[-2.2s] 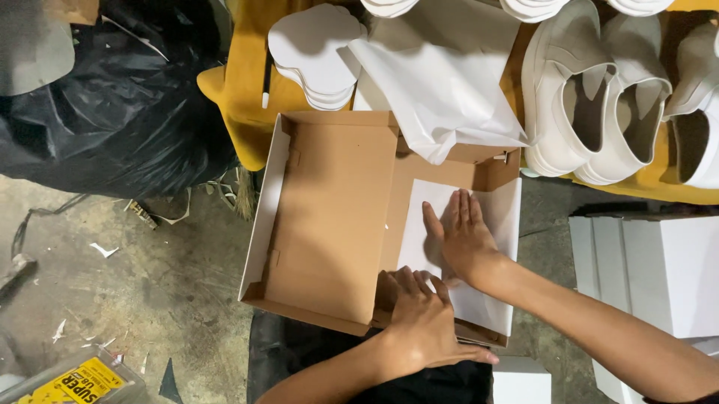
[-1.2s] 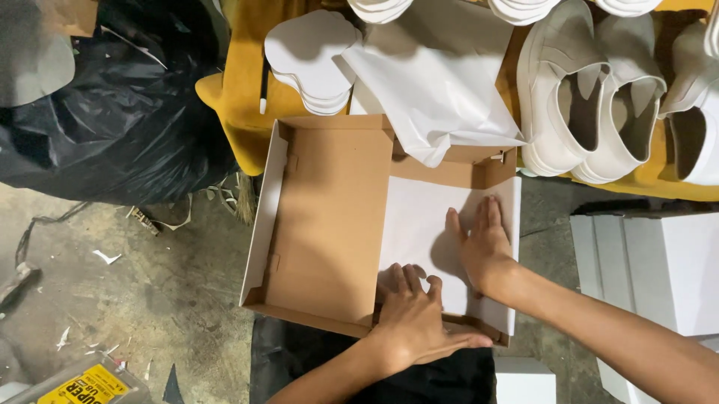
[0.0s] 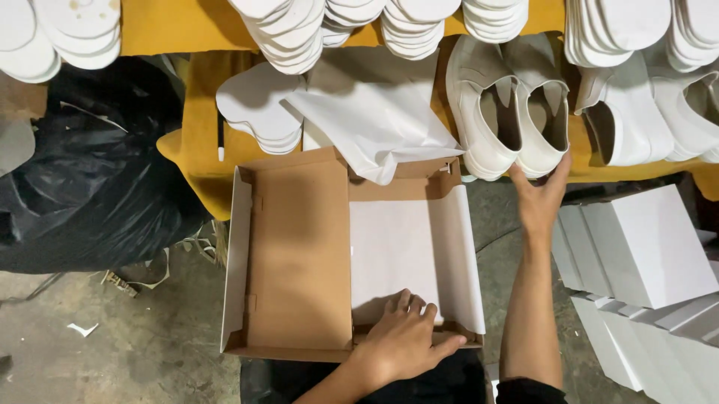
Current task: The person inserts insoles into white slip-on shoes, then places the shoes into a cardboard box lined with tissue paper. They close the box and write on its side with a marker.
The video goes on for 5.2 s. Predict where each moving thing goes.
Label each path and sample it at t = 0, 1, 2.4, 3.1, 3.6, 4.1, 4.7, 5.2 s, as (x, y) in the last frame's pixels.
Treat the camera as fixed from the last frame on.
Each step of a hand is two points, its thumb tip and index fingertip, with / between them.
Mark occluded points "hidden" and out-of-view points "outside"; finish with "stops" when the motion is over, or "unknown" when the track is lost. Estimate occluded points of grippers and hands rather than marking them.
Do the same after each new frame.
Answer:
white tissue paper liner: (413, 258) (413, 258) (413, 258) (413, 258) (413, 258) (382, 256) (459, 257) (404, 264)
white slip-on shoe: (539, 107) (432, 251) (433, 260) (430, 255) (415, 211) stops
left hand: (463, 340)/(433, 309) (456, 371)/(419, 300) (446, 369)/(420, 331) (465, 355)/(409, 284) (464, 357)/(408, 284) (461, 366)/(406, 301) (450, 360)/(414, 305) (450, 396)/(424, 332)
right hand: (514, 161)/(559, 135) (470, 163)/(450, 141) (430, 211)/(426, 208) (393, 210)/(404, 180) (510, 236)/(503, 228) (458, 283)/(451, 271) (470, 269)/(457, 265) (385, 269)/(363, 242)

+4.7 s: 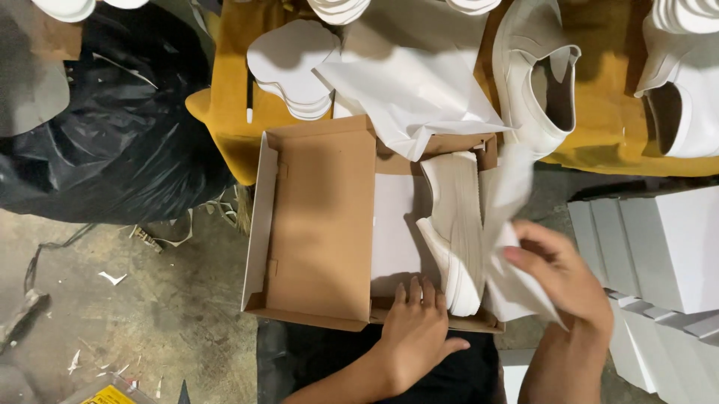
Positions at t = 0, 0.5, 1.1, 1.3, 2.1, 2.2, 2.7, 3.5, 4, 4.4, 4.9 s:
white tissue paper liner: (500, 241) (437, 243) (440, 242) (440, 241) (467, 216) (468, 217) (463, 252) stops
white slip-on shoe: (534, 76) (534, 76) (537, 80) (543, 77) (430, 249) (426, 239) (413, 228) (411, 226) (410, 232) (403, 230) (397, 230)
left hand: (470, 344)/(437, 286) (466, 379)/(446, 314) (468, 335)/(472, 317) (460, 344)/(470, 325) (464, 336)/(478, 318) (464, 340)/(473, 333) (482, 361)/(469, 356) (440, 295)/(425, 242) (441, 193)/(417, 137) (405, 177)/(407, 142) (406, 174)/(403, 145)
right hand: (507, 255)/(492, 249) (415, 247)/(395, 217) (512, 112)/(582, 68) (542, 110)/(597, 62) (455, 297)/(463, 250) (441, 279)/(453, 241) (420, 257)/(438, 225) (450, 266)/(460, 223) (452, 270)/(465, 225) (444, 259)/(441, 238) (427, 172)/(425, 168)

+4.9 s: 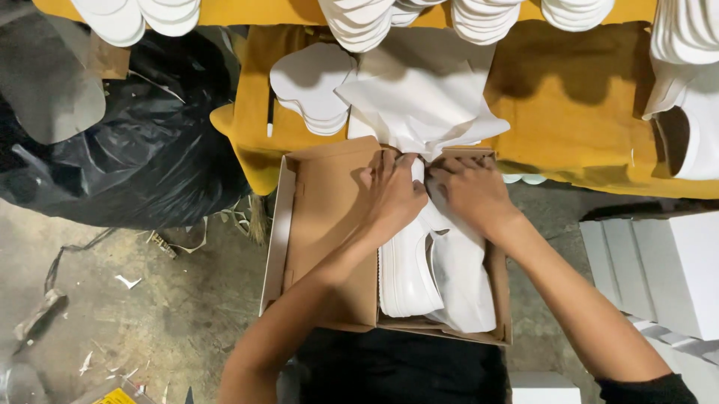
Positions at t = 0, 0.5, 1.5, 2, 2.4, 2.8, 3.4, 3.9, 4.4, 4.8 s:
white cardboard shoebox: (386, 240) (386, 240) (386, 240) (386, 240) (385, 247) (384, 243) (383, 237) (446, 245) (416, 244) (443, 257)
white slip-on shoe: (461, 236) (459, 221) (467, 227) (474, 243) stops
left hand: (417, 186)/(414, 158) (414, 188)/(413, 160) (420, 195)/(418, 172) (341, 177)/(339, 166) (289, 237)/(295, 225) (264, 217)/(266, 194) (278, 219)/(289, 193) (419, 356)/(414, 236) (374, 338)/(326, 296) outside/(432, 346)
right hand: (436, 185)/(434, 181) (436, 265)/(448, 211) (460, 289)/(476, 240) (454, 282)/(461, 240) (467, 263)/(465, 236) (476, 111)/(473, 110) (519, 59)/(516, 24) (507, 215)/(506, 189) (486, 224)/(503, 196) (471, 170)/(458, 178)

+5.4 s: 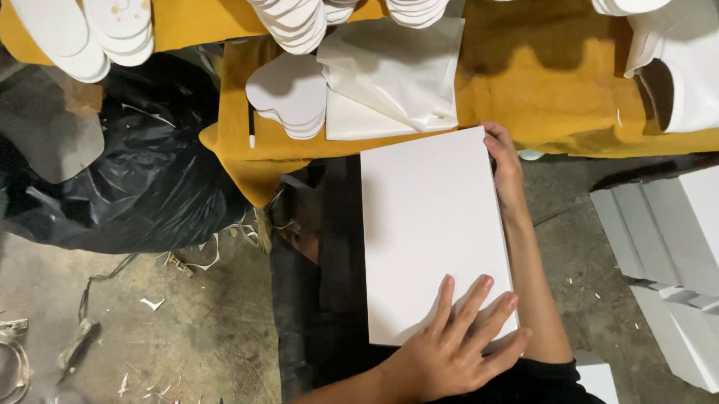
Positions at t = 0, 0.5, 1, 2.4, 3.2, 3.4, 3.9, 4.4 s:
white cardboard shoebox: (436, 236) (432, 239) (438, 240) (425, 240) (405, 232) (405, 230) (412, 233) (416, 231)
left hand: (519, 355)/(527, 330) (513, 345)/(526, 327) (515, 342)/(523, 324) (497, 350)/(531, 334) (502, 338)/(500, 335) (494, 340)/(506, 337) (503, 340)/(524, 317) (476, 353)/(472, 271)
right hand: (488, 139)/(481, 128) (484, 151)/(469, 147) (479, 145)/(478, 155) (464, 149)/(450, 145) (483, 325)/(481, 299) (478, 335)/(472, 306) (512, 322)/(494, 288) (482, 278)/(487, 242)

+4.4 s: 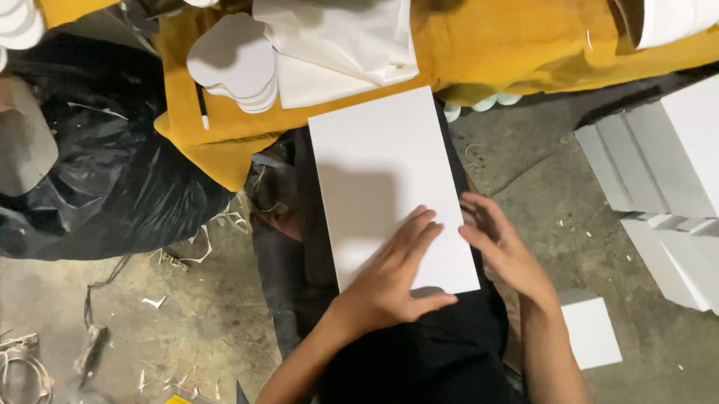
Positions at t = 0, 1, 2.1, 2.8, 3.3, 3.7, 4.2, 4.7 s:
white cardboard shoebox: (391, 193) (355, 205) (318, 241) (385, 204) (392, 212) (366, 228) (343, 188) (332, 164)
black marker with white end: (202, 104) (202, 104) (161, 128) (493, 245) (492, 242) (628, 174) (530, 209) (548, 216)
left hand: (454, 304)/(441, 224) (458, 251)/(501, 250) (414, 375)/(449, 318) (389, 316)/(407, 299) (371, 316)/(394, 300) (336, 322)/(338, 244) (404, 237)/(386, 155) (406, 239)/(386, 158)
right hand: (457, 230)/(461, 193) (287, 79)/(278, 65) (176, 142)/(164, 136) (459, 255)/(478, 227) (470, 258)/(479, 207) (713, 240)/(689, 158) (481, 193)/(501, 185) (449, 189)/(486, 188)

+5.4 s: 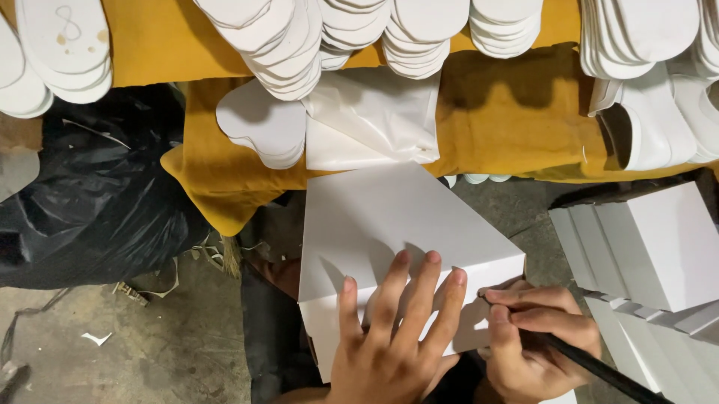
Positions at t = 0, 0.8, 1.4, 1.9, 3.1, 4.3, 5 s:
black marker with white end: (584, 359) (582, 359) (597, 358) (594, 352) (609, 357) (641, 355) (641, 357)
left hand: (471, 340)/(462, 271) (464, 340)/(460, 272) (476, 352)/(461, 274) (479, 355)/(463, 273) (482, 358)/(464, 275) (483, 346)/(465, 274) (461, 323)/(464, 274)
right hand: (499, 304)/(517, 320) (499, 300)/(516, 319) (524, 303)/(547, 323) (515, 295)/(532, 316) (528, 294)/(548, 315) (549, 288)/(564, 310) (552, 290)/(571, 309)

